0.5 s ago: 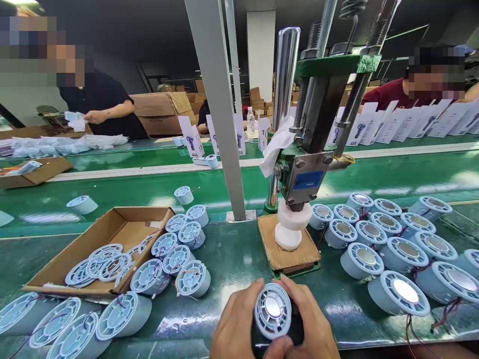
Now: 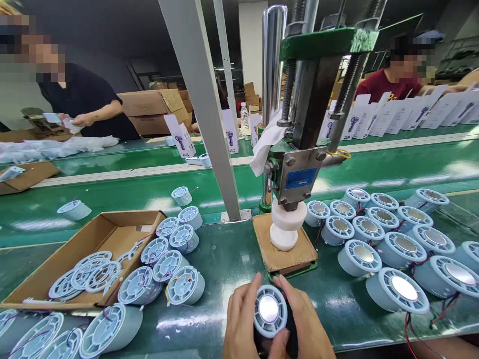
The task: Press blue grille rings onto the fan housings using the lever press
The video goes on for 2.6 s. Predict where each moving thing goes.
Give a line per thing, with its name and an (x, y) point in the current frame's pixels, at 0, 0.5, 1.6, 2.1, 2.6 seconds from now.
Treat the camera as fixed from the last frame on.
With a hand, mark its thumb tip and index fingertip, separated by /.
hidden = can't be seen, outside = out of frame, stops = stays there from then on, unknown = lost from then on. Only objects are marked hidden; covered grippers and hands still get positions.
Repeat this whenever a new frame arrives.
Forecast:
blue fan housing with metal disc: (269, 312) (270, 310) (286, 235) (285, 239) (285, 239)
blue fan housing with wires: (181, 196) (181, 196) (181, 196) (181, 196) (207, 185)
left hand: (270, 327)/(260, 277) (261, 320)/(258, 275) (297, 231)/(287, 210) (189, 184)/(185, 170) (217, 184)/(214, 177)

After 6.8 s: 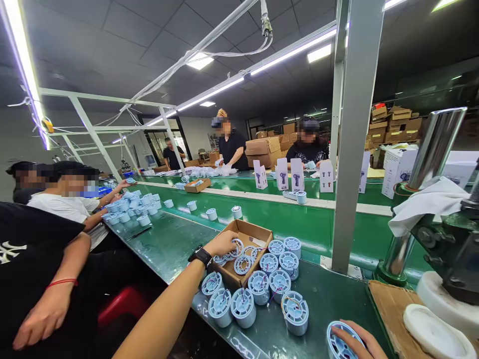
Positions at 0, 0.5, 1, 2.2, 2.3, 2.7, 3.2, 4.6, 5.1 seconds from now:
blue fan housing with wires: hidden hidden (335, 326) (289, 334) (295, 344) (302, 349) (301, 342) (281, 318) (275, 316)
blue fan housing with wires: (243, 307) (243, 307) (243, 307) (243, 307) (243, 307) (243, 307) (243, 307) (243, 307) (246, 321)
left hand: (244, 250)/(243, 246) (256, 257)/(259, 247) (241, 242)/(239, 238) unknown

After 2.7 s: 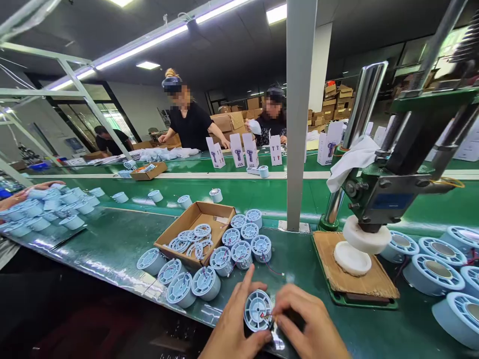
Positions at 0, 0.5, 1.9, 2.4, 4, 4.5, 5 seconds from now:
blue fan housing with wires: (258, 310) (258, 304) (239, 291) (234, 291) (243, 307) stops
blue fan housing with wires: (206, 283) (206, 283) (206, 283) (206, 305) (196, 300) (196, 302) (184, 304)
left hand: (264, 331)/(252, 268) (257, 316)/(265, 280) (241, 291)/(244, 265) (211, 312)/(210, 313) (201, 318)/(220, 292) (216, 309)/(225, 299) (176, 303)/(170, 286)
right hand: (276, 318)/(270, 325) (275, 312)/(266, 324) (271, 297)/(261, 299) (238, 297)/(224, 298) (229, 275)/(226, 281) (253, 279)/(240, 282) (205, 317)/(194, 319)

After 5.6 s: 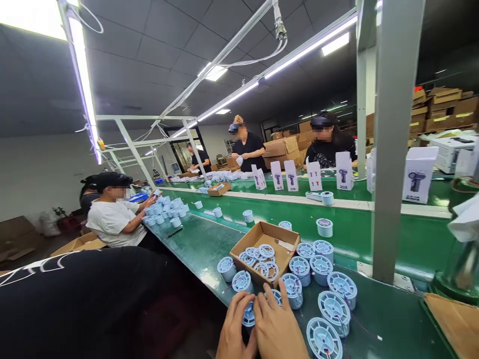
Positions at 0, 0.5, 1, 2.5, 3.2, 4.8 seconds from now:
blue fan housing with wires: (249, 312) (250, 318) (251, 315) (256, 300) hidden (262, 295)
left hand: (254, 324)/(255, 298) (256, 325)/(257, 301) (251, 323)/(253, 296) (247, 277)/(239, 271) (233, 316)/(247, 278) (231, 269)/(221, 255)
right hand: (254, 318)/(251, 297) (261, 313)/(254, 304) (262, 307)/(257, 307) (263, 312)/(258, 304) (244, 309)/(239, 301) (281, 306)/(266, 297)

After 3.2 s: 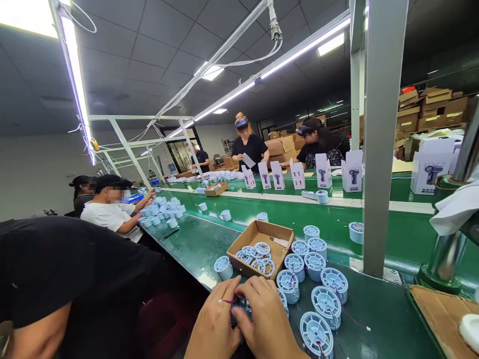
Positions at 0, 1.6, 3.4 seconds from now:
blue fan housing with wires: (281, 301) (274, 300) (275, 292)
left hand: (229, 314)/(242, 276) (227, 268)/(217, 254) (259, 241)/(258, 235)
right hand: (239, 306)/(234, 298) (275, 302)/(261, 294) (370, 284)/(350, 282)

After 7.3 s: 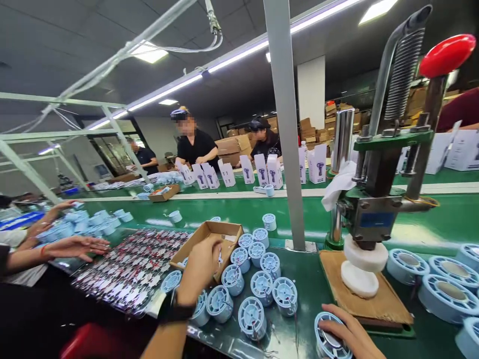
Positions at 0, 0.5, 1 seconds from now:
blue fan housing with grille and metal disc: hidden (349, 346) outside
left hand: (221, 248)/(225, 246) (217, 230)/(216, 231) (219, 226)/(214, 234)

